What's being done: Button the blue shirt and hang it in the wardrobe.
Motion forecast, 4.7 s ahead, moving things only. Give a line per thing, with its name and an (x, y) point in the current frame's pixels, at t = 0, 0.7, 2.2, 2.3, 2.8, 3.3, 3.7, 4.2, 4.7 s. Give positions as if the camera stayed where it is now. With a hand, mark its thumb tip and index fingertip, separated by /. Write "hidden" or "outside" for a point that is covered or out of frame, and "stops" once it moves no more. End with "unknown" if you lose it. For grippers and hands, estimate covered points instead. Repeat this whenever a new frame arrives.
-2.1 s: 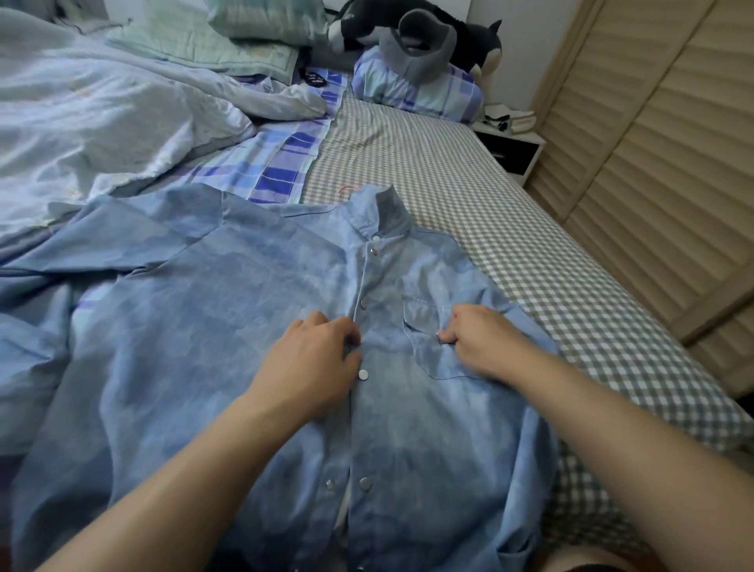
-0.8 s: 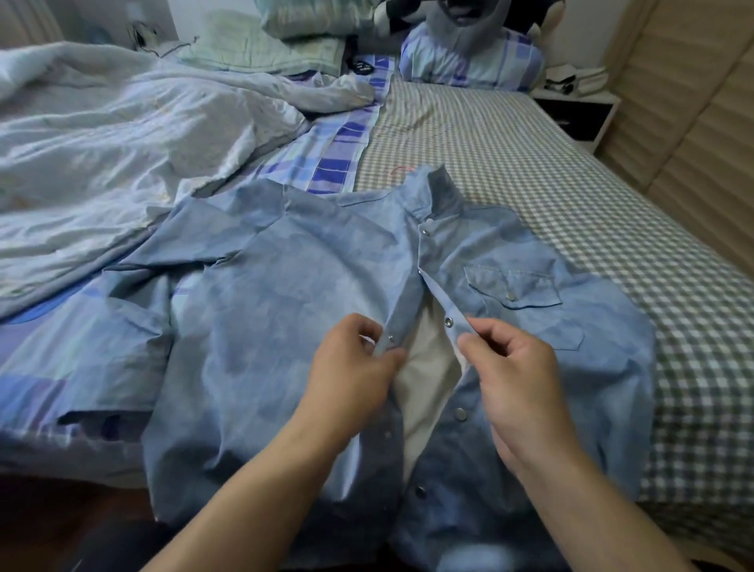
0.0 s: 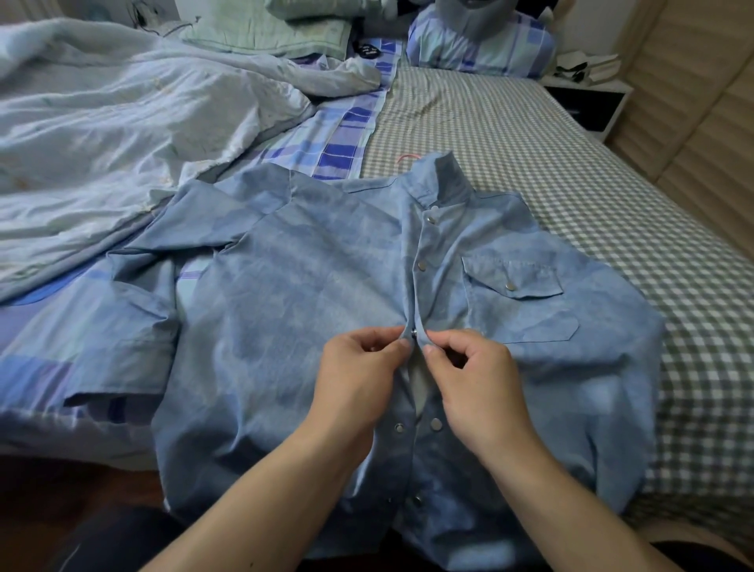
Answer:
blue button-up shirt: (395, 318) (401, 329) (397, 366) (400, 370) (391, 373) (386, 373) (389, 370) (406, 381) (419, 396)
left hand: (407, 342)/(418, 335) (402, 359)/(399, 364) (400, 442)/(373, 456) (389, 449)/(372, 466) (381, 465)/(391, 455) (392, 461)/(399, 458) (385, 453)/(396, 444) (401, 514)/(367, 509) (424, 505)/(388, 497)
right hand: (427, 343)/(418, 329) (434, 322)/(436, 343) (445, 445)/(436, 446) (447, 450)/(444, 453) (410, 457)/(411, 439) (403, 464)/(398, 446) (429, 470)/(407, 441) (501, 540)/(469, 502) outside/(475, 556)

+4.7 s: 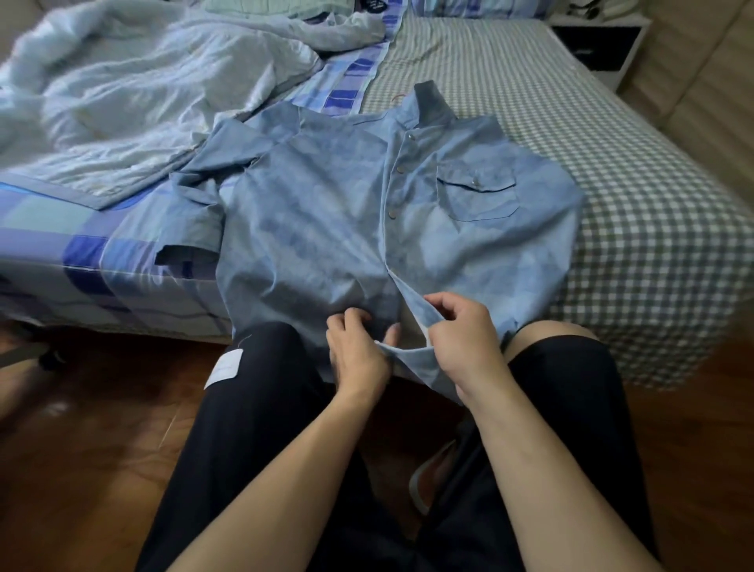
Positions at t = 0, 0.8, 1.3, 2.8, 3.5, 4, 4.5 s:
blue button-up shirt: (384, 236) (368, 229) (360, 226) (331, 233) (371, 241) (363, 258) (325, 196)
left hand: (396, 325)/(371, 321) (353, 333)/(349, 324) (356, 264)/(346, 288) (352, 288)/(356, 327) (363, 344)/(357, 348) (157, 222)/(102, 236) outside
right hand: (437, 331)/(411, 311) (380, 334)/(375, 314) (378, 342)/(379, 335) (371, 310)/(363, 311) (428, 329)/(405, 324) (340, 247)/(351, 206) (365, 176)/(369, 164)

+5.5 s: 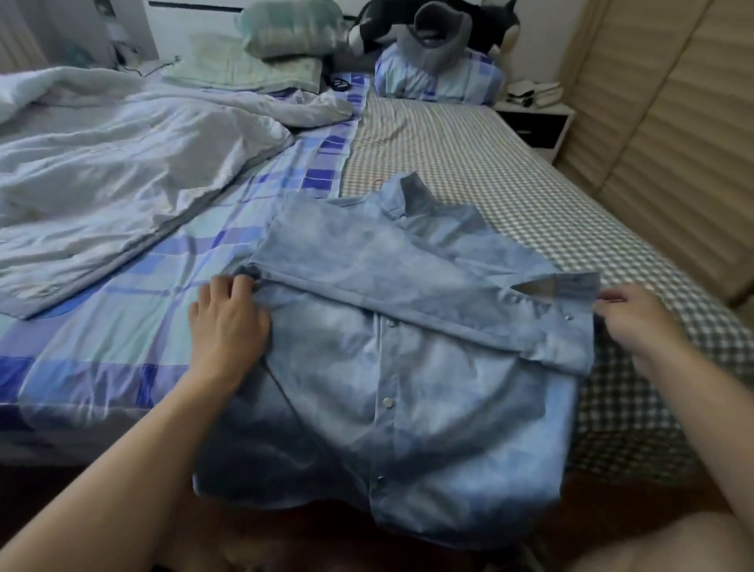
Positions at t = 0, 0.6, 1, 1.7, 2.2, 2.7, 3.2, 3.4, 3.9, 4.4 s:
blue button-up shirt: (389, 342) (400, 347) (399, 346) (396, 325) stops
left hand: (260, 307)/(249, 292) (374, 347)/(392, 325) (498, 408)/(509, 338) (407, 351)/(417, 338) (410, 354)/(436, 350) (415, 354)/(425, 363) (416, 364)/(426, 364) (411, 360)/(418, 363) (422, 366)/(415, 333) (418, 358)/(415, 366)
right hand: (587, 303)/(581, 297) (571, 288)/(568, 288) (540, 276)/(522, 276) (484, 324)/(482, 318) (508, 304)/(506, 285) (441, 338)/(443, 339) (439, 350)/(433, 355) (438, 350)/(437, 361) (437, 345)/(427, 356) (428, 348)/(424, 359)

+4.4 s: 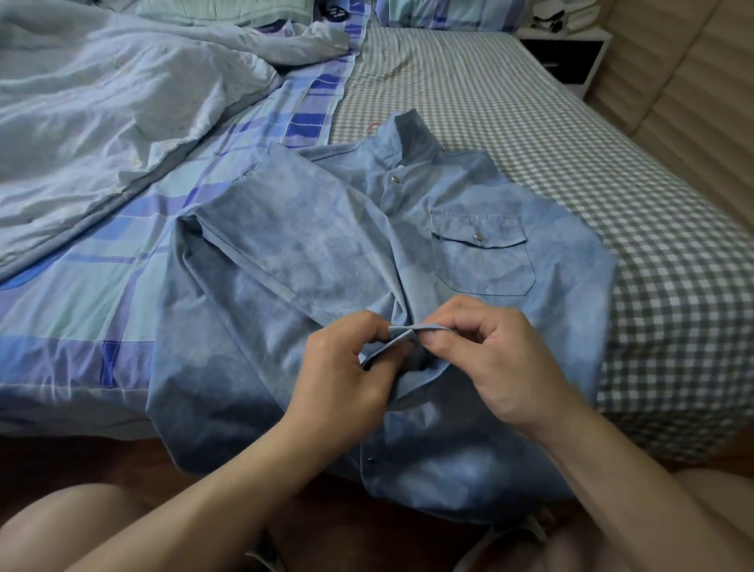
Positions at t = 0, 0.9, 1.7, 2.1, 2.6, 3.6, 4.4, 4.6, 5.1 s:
blue button-up shirt: (377, 301) (368, 308) (368, 285) (397, 285) (381, 315) (379, 302) (375, 298) (375, 301) (375, 309)
left hand: (406, 339)/(402, 348) (351, 258)/(355, 268) (395, 297)/(394, 318) (405, 281)/(419, 284) (240, 283)/(247, 262) (360, 264)/(361, 271) (351, 267)/(364, 253) (357, 275)/(367, 273) (368, 294)/(365, 294)
right hand: (417, 327)/(412, 341) (522, 231)/(519, 241) (532, 358)/(543, 369) outside (535, 299)/(528, 290) (414, 266)/(410, 265) (382, 311)/(365, 303) (392, 289)/(373, 288) (394, 295)/(391, 303)

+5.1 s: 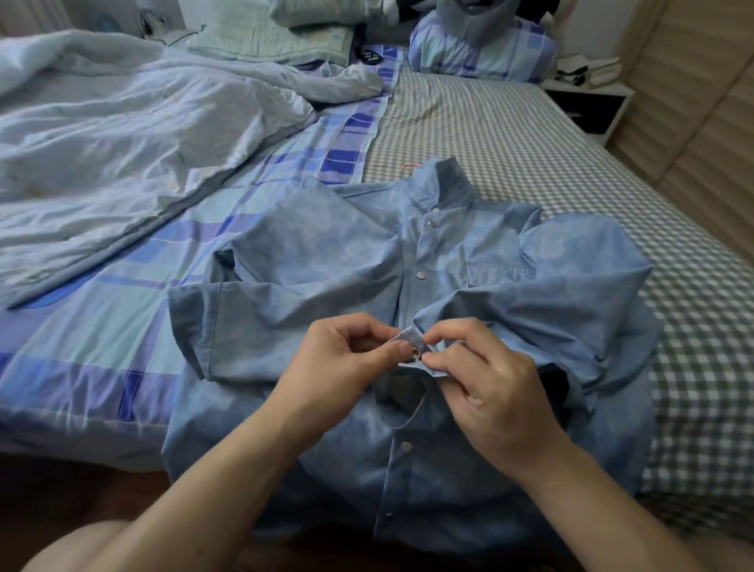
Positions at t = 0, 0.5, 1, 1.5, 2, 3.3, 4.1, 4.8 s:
blue button-up shirt: (410, 360) (412, 358) (412, 357) (414, 327) (414, 312) (405, 388) (411, 400) (408, 404)
pink clothes hanger: (410, 169) (410, 169) (410, 169) (410, 169) (410, 169) (423, 397) (442, 333) (422, 363)
left hand: (410, 348)/(409, 350) (405, 365)/(428, 346) (404, 356)/(417, 345) (388, 281)/(376, 238) (384, 313)/(373, 272) (407, 456)/(396, 451) (363, 304)/(379, 284) (346, 314)/(347, 340)
right hand: (437, 352)/(434, 360) (443, 361)/(444, 366) (439, 371)/(421, 340) (479, 156)/(480, 161) (493, 179)/(496, 190) (504, 373)/(508, 296) (580, 303)/(586, 265) (519, 317)/(502, 351)

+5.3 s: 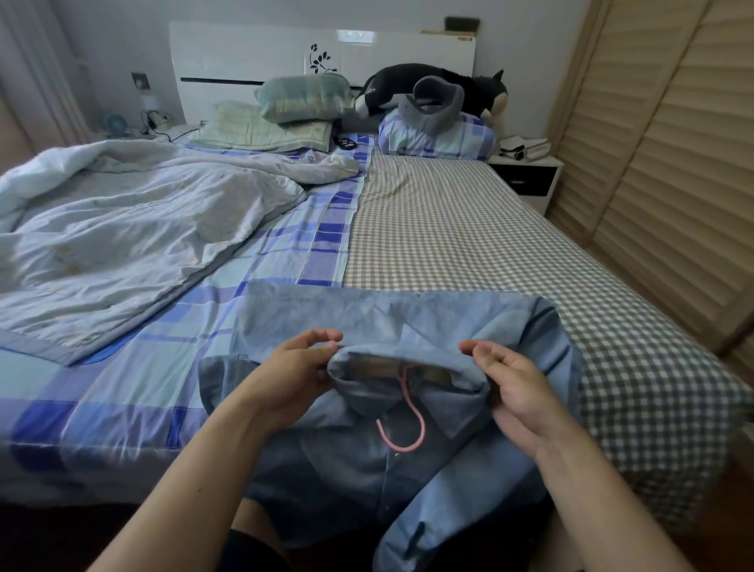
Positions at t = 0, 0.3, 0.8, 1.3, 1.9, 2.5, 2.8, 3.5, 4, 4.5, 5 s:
blue button-up shirt: (395, 419) (396, 416) (398, 416) (395, 413) (394, 412) (394, 415) (397, 352) outside hidden hidden hidden
pink clothes hanger: (406, 389) (406, 390) (414, 389) (430, 387) (429, 397) (408, 401) (433, 212) outside hidden hidden hidden
left hand: (340, 347)/(347, 340) (372, 387)/(363, 360) (334, 360)/(339, 335) (353, 389)/(373, 356) (351, 395)/(380, 352) (308, 408)/(337, 355) (300, 244)/(309, 242) outside unknown
right hand: (474, 348)/(460, 349) (448, 370)/(463, 352) (489, 389)/(485, 338) (515, 349)/(514, 343) (497, 381)/(491, 339) (420, 382)/(426, 389) (437, 165)/(437, 192) outside unknown

